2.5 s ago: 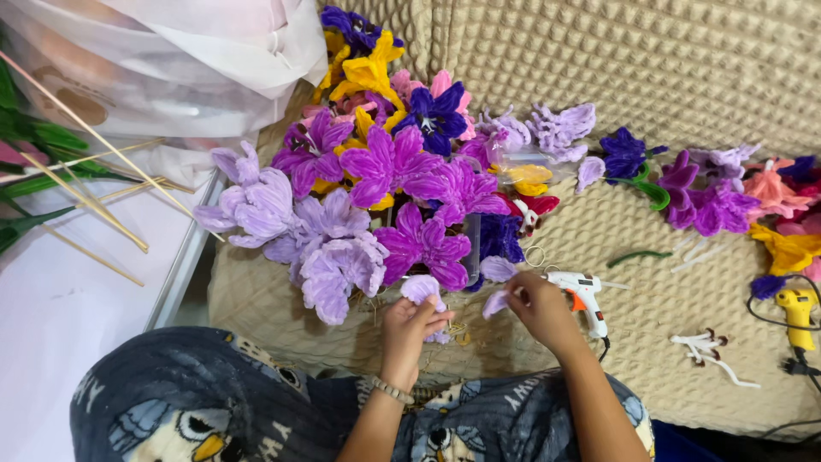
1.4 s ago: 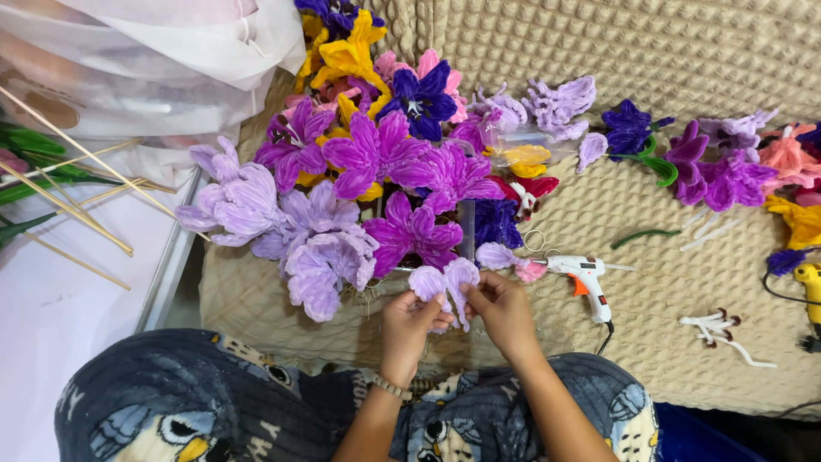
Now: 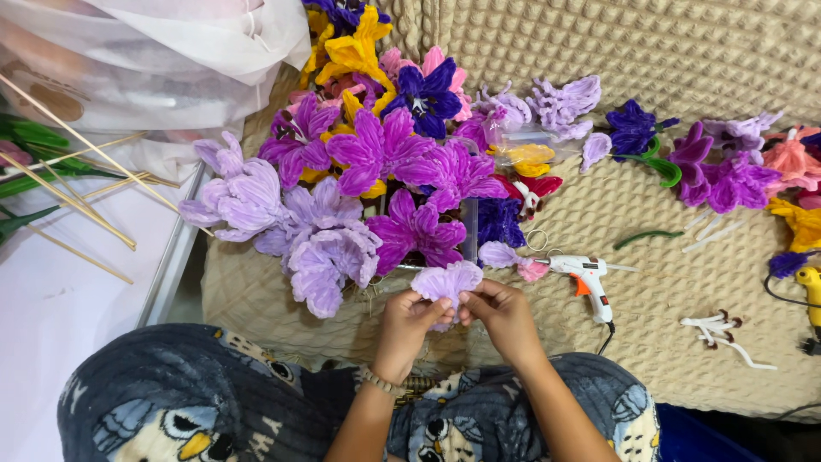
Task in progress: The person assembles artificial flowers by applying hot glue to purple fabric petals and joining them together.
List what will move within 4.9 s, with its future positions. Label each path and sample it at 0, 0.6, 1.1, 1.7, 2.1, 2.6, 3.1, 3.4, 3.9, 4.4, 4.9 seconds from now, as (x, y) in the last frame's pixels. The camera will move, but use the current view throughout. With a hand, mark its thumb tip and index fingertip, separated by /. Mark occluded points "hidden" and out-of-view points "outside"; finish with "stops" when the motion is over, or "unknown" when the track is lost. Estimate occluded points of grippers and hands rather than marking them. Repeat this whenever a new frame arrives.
lavender fabric petal: (431, 284) (425, 282) (428, 285) (425, 285) (402, 276) (400, 282) (401, 290) (396, 289) (400, 289) stops
lavender fabric petal: (463, 276) (455, 276) (457, 279) (453, 274) (429, 264) (423, 260) (425, 265) (420, 266) (425, 266) stops
white hot glue gun: (586, 275) (586, 275) (586, 275) (586, 275) (584, 271) (608, 257) (525, 249) (514, 254) (509, 258) (510, 258) (518, 253)
left hand: (450, 299)/(447, 300) (450, 300)/(445, 302) (450, 301)/(451, 301) (447, 297)/(454, 297) (427, 290)/(433, 290) (430, 290)/(438, 289) (434, 292)/(441, 287) (432, 291)/(438, 288) (437, 292)/(443, 290) (437, 293)/(445, 292) (441, 295)/(447, 295)
right hand: (460, 295)/(456, 299) (455, 296)/(452, 302) (453, 298)/(452, 309) (454, 291)/(462, 297) (595, 292)/(599, 296) (609, 285)/(617, 281) (509, 279)/(550, 270) (508, 274)/(537, 252) (514, 270)/(537, 266) (524, 268)/(542, 258) (538, 263)/(550, 256)

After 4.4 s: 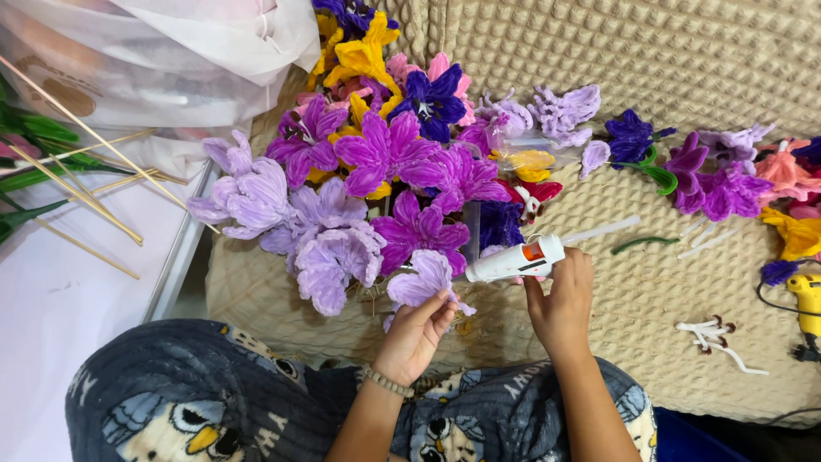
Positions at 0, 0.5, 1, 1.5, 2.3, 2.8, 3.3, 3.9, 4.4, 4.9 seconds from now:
lavender fabric petal: (491, 252) (491, 252) (491, 252) (491, 252) (513, 255) (482, 263) (468, 267) (462, 271) (464, 271) (455, 270)
white hot glue gun: (521, 261) (529, 256) (556, 235) (598, 268) (593, 284) stops
right hand: (530, 272)/(548, 262) (544, 267)/(555, 260) (532, 270)/(550, 236) (601, 296)/(592, 282) (534, 261)/(528, 261) (472, 281)/(479, 283) (460, 282)/(466, 285) (452, 289)/(459, 290) (456, 288)/(460, 288) (450, 291)/(450, 288)

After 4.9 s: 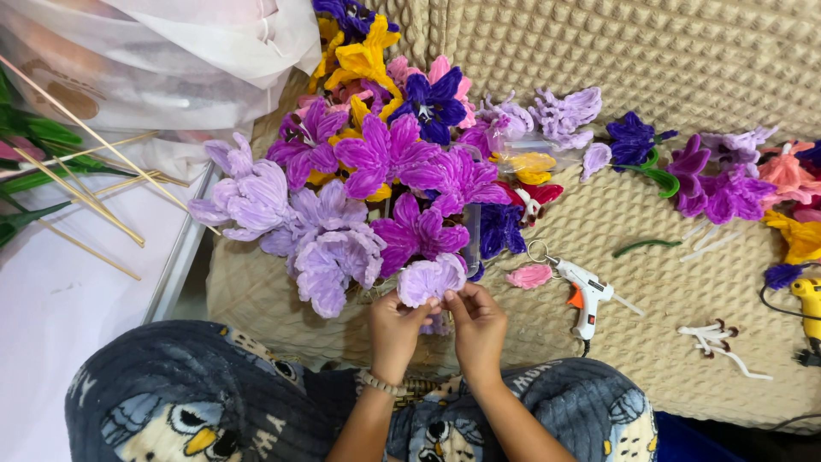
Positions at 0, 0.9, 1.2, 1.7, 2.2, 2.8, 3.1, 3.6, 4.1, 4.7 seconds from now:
lavender fabric petal: (412, 286) (419, 279) (413, 276) (422, 288) (420, 296) (415, 289) (401, 302) (404, 309) (403, 300) (401, 295)
lavender fabric petal: (450, 272) (464, 274) (459, 279) (465, 277) (474, 272) (475, 277) (463, 278) (465, 273) (454, 278) (453, 287)
right hand: (448, 294)/(448, 291) (456, 295)/(460, 294) (452, 297)/(455, 295) (453, 295)/(457, 294) (459, 286)/(453, 286) (457, 288)/(450, 286) (453, 289)/(446, 292) (457, 289)/(452, 307) (444, 297)/(442, 309) (436, 297)/(433, 288)

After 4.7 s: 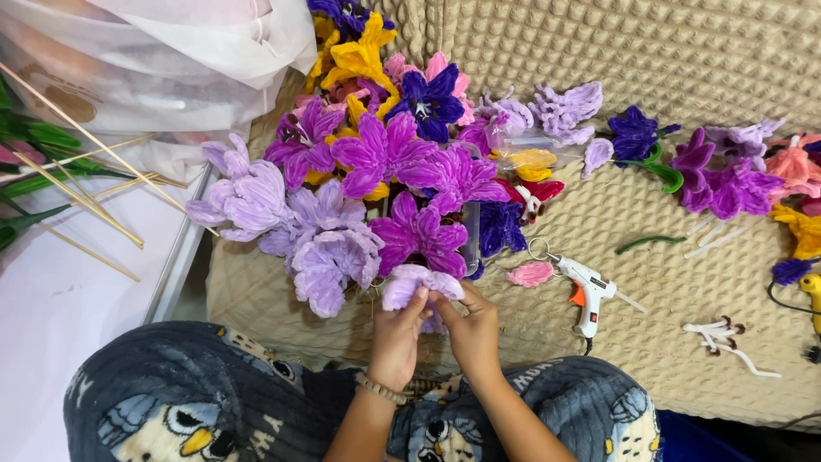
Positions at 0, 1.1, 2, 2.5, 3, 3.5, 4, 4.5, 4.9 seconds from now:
right hand: (432, 295)/(429, 286) (441, 291)/(440, 296) (442, 288)/(446, 302) (442, 290)/(445, 299) (440, 296)/(441, 306) (439, 294)/(441, 306) (435, 296)/(442, 316) (434, 299)/(436, 312) (431, 302)/(433, 315)

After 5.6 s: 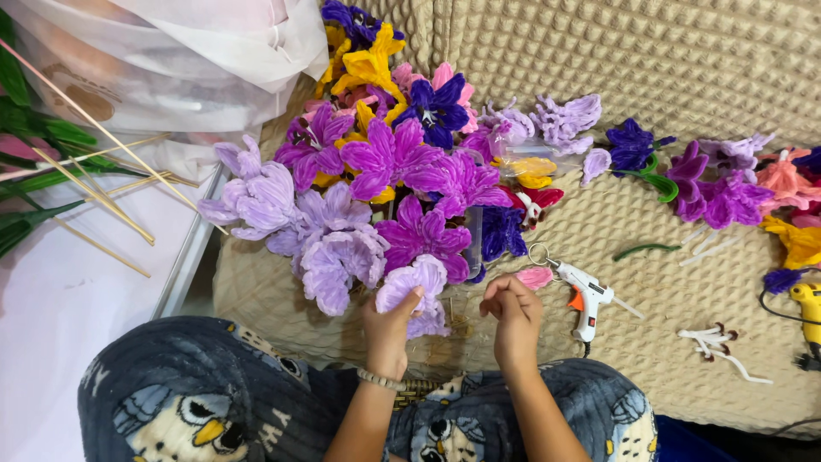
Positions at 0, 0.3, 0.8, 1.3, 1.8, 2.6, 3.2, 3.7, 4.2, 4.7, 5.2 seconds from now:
lavender fabric petal: (393, 294) (393, 294) (402, 294) (402, 298) (404, 300) (406, 303) (406, 303) (402, 298) (406, 287) (398, 286) (420, 281)
lavender fabric petal: (408, 278) (409, 279) (419, 282) (418, 284) (419, 285) (421, 287) (421, 287) (417, 280) (420, 273) (412, 273) (438, 268)
lavender fabric petal: (431, 272) (435, 273) (444, 282) (442, 284) (442, 286) (443, 287) (443, 287) (443, 278) (444, 276) (438, 282) (468, 279)
left hand: (426, 287)/(408, 287) (435, 282)/(407, 282) (441, 294)/(426, 285) (439, 292)/(424, 284) (440, 298)/(425, 285) (435, 297)/(428, 292) (435, 297)/(428, 290) (430, 290)/(425, 282) (396, 277)/(415, 276) (364, 288)/(383, 272) (358, 276)/(363, 243)
right hand: (493, 293)/(482, 294) (432, 302)/(437, 296) (439, 300)/(435, 295) (442, 306)/(442, 297) (439, 303)/(439, 302) (439, 304)/(447, 319) (439, 303)/(446, 317) (439, 298)/(453, 314) (433, 302)/(453, 313) (422, 308)/(423, 284) (446, 305)/(451, 271)

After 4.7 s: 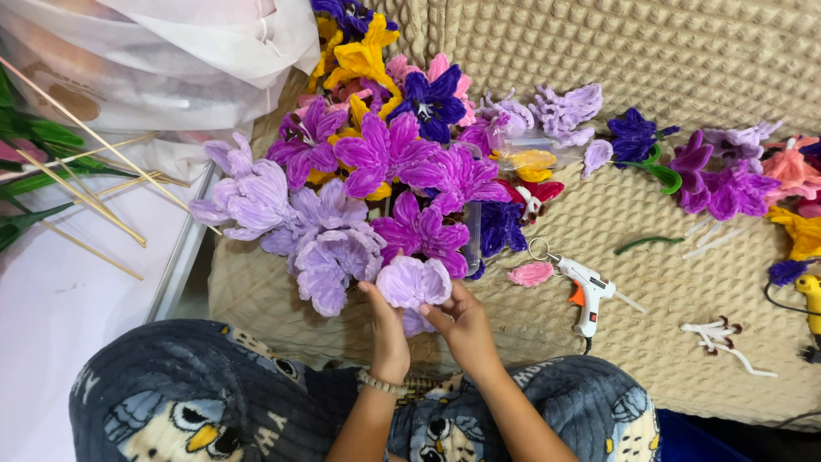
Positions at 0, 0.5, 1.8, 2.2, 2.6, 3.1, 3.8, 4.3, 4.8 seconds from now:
lavender fabric petal: (395, 285) (417, 280) (416, 289) (408, 293) (405, 296) (399, 291) (392, 303) stops
lavender fabric petal: (409, 272) (435, 267) (437, 273) (430, 276) (427, 279) (421, 277) (418, 287) stops
lavender fabric petal: (436, 281) (466, 278) (470, 277) (462, 279) (460, 283) (456, 284) (450, 282) stops
left hand: (360, 288)/(381, 271) (352, 277)/(358, 243) (443, 301)/(441, 283) (436, 293)/(434, 281) (433, 293)/(429, 286) (428, 291)/(423, 277) (430, 295)/(414, 294) (429, 293)/(421, 283) (430, 296)/(426, 289)
right hand: (419, 308)/(421, 283) (444, 304)/(449, 270) (452, 297)/(449, 284) (447, 295)/(444, 284) (449, 294)/(447, 284) (444, 295)/(441, 285) (437, 301)/(432, 290) (437, 302)/(428, 292) (433, 304)/(428, 301)

